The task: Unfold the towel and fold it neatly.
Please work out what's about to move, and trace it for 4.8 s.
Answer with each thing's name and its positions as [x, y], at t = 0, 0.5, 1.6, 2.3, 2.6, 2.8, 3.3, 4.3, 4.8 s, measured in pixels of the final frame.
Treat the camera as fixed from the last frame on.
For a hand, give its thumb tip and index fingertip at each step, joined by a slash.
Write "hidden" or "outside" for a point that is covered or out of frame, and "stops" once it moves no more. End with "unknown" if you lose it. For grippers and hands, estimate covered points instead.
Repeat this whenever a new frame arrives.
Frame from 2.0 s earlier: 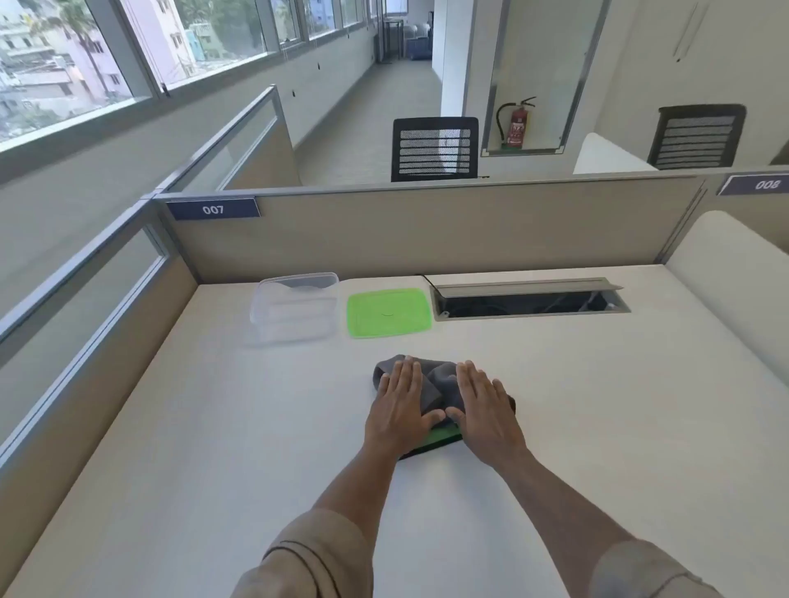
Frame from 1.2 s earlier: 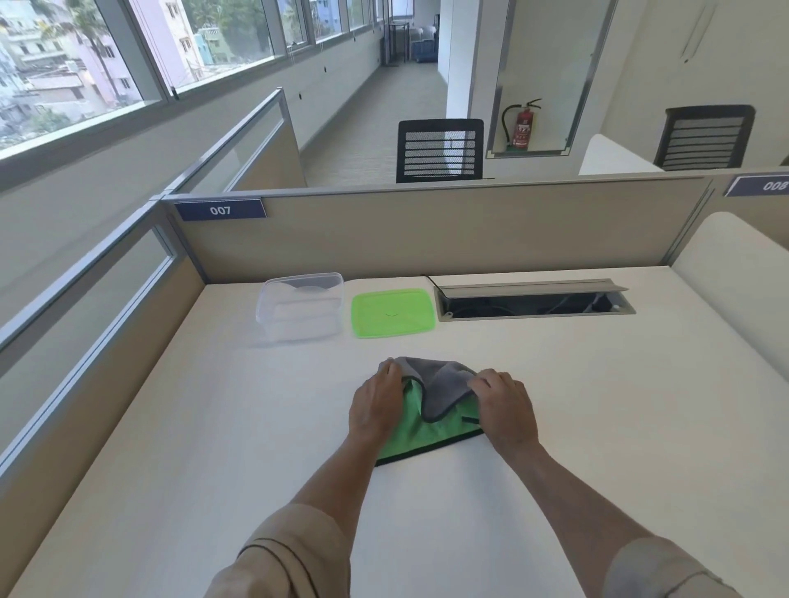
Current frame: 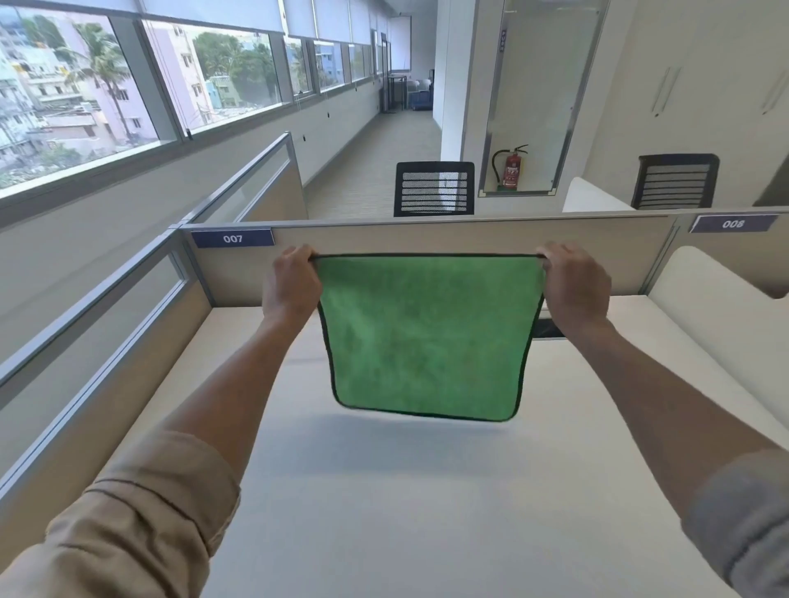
green and grey towel: [428, 335] [435, 358] [424, 436] [425, 428] [426, 429] [425, 427] [430, 430] [430, 426] [447, 420]
left hand: [303, 261]/[314, 266] [296, 356]/[308, 342] [332, 413]/[336, 417] [339, 389]/[342, 397] [337, 391]/[340, 398] [342, 392]/[338, 405] [354, 401]/[336, 405] [354, 391]/[342, 390] [390, 357]/[380, 352]
right hand: [553, 260]/[542, 252] [578, 358]/[567, 344] [516, 411]/[521, 413] [508, 389]/[522, 395] [512, 393]/[516, 385] [510, 389]/[514, 376] [373, 432]/[379, 416] [359, 440]/[355, 431] [391, 422]/[393, 412]

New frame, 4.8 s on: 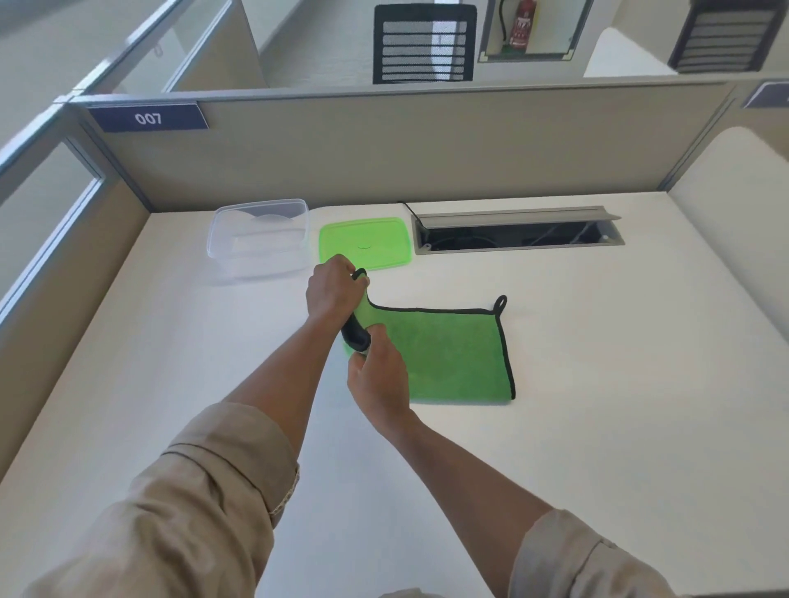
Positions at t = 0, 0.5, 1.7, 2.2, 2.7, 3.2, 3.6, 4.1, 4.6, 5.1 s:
green and grey towel: [429, 351] [467, 351] [466, 352] [466, 357] [465, 353] [464, 347] [463, 333] [464, 317] [459, 322] [458, 322]
left hand: [363, 277]/[351, 271] [465, 279]/[457, 273] [497, 371]/[494, 349] [442, 412]/[435, 384] [422, 387]/[431, 379] [428, 396]/[428, 369] [417, 339]/[409, 335] [420, 296]/[407, 312] [415, 301]/[404, 313] [416, 300]/[402, 321]
right hand: [363, 357]/[366, 346] [462, 363]/[466, 355] [513, 399]/[511, 376] [500, 405]/[489, 384] [509, 401]/[490, 380] [520, 375]/[505, 361] [500, 342]/[513, 330] [504, 304]/[515, 302] [498, 306]/[511, 306] [500, 307]/[509, 315]

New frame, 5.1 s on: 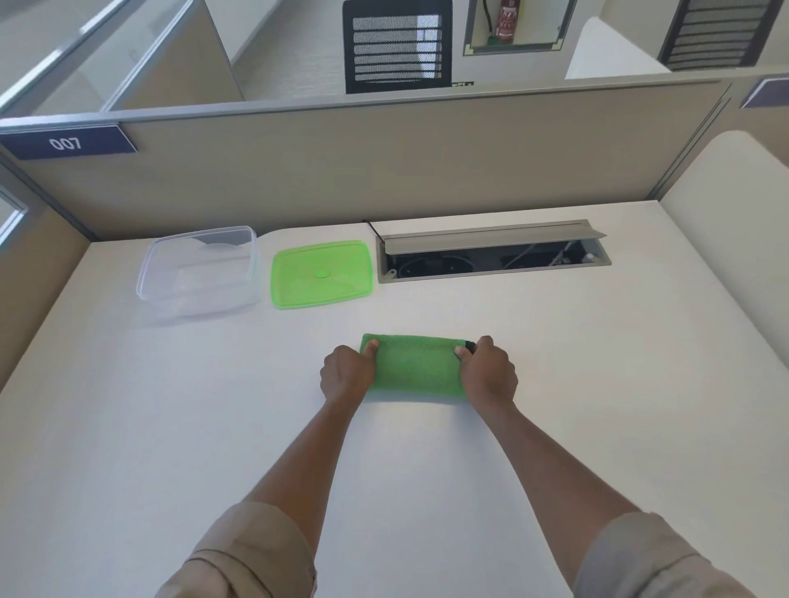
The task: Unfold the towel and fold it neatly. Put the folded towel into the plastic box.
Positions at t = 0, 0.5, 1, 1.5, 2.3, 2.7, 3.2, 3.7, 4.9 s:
green and grey towel: [418, 365] [413, 373] [414, 384] [409, 377] [411, 383] [409, 381] [400, 385] [326, 354] [201, 252]
left hand: [371, 342]/[356, 365] [361, 349]/[352, 374] [383, 375]/[373, 348] [404, 394]/[408, 356] [374, 380]/[369, 352] [366, 374]/[353, 382] [362, 379]/[354, 382] [279, 349]/[278, 358] [152, 245]/[141, 252]
right hand: [465, 347]/[476, 355] [450, 364]/[467, 376] [451, 378]/[472, 370] [410, 389]/[407, 357] [450, 388]/[450, 368] [450, 390]/[470, 372] [437, 400]/[448, 387] [358, 361]/[381, 342] [229, 253]/[243, 231]

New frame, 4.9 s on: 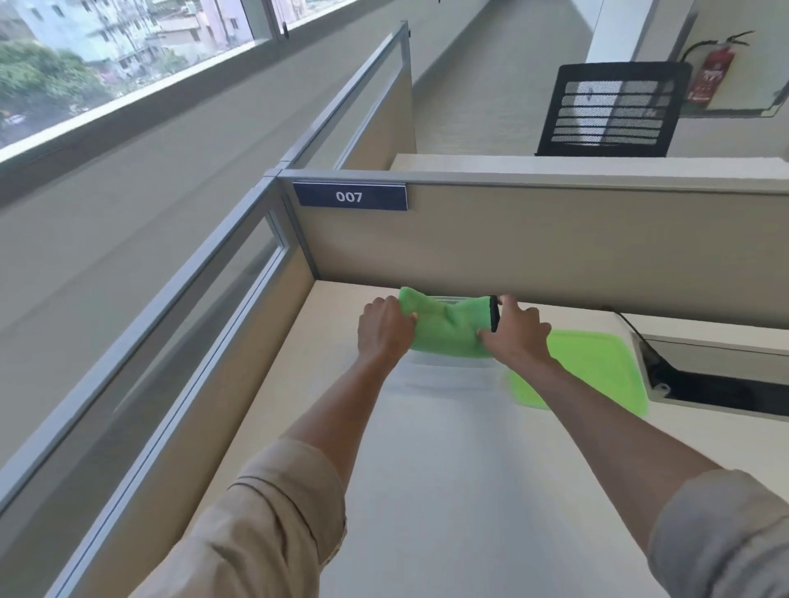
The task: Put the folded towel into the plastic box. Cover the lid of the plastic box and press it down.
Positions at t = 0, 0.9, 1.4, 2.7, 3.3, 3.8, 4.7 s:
green and grey towel: [449, 325] [446, 340] [449, 343] [462, 350] stops
green plastic lid: [582, 372] [582, 372] [582, 372] [568, 372] [585, 372] [620, 352] [493, 325]
left hand: [409, 312]/[393, 315] [437, 342]/[429, 342] [432, 343]/[429, 348] [533, 413]/[545, 412] [549, 399]/[563, 396] [560, 354]/[557, 337] [440, 340]/[418, 305]
right hand: [484, 334]/[500, 312] [477, 342]/[472, 336] [476, 344]/[476, 349] [639, 418]/[610, 381] [670, 407]/[654, 371] [710, 367]/[712, 362] [566, 321]/[575, 307]

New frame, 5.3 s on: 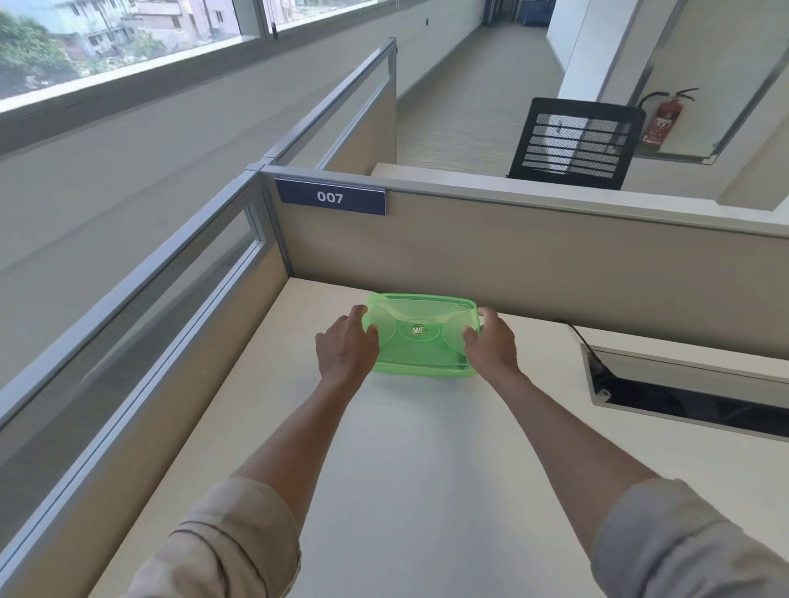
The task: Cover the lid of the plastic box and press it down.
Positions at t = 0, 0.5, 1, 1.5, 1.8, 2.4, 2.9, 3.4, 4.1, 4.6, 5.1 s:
left hand: [370, 323]/[362, 307] [371, 324]/[364, 311] [367, 328]/[362, 302] [365, 330]/[363, 299] [365, 332]/[363, 299] [371, 293]/[359, 308] [369, 289]/[367, 306] [369, 290]/[367, 308] [368, 290]/[365, 311] [374, 295]/[366, 302] [412, 323]/[404, 301]
right hand: [467, 328]/[480, 314] [464, 330]/[473, 317] [463, 327]/[472, 307] [464, 329]/[471, 307] [464, 330]/[471, 308] [464, 328]/[472, 307] [463, 329]/[473, 307] [463, 329]/[473, 307] [464, 329]/[473, 306] [462, 328]/[472, 307] [426, 324]/[443, 299]

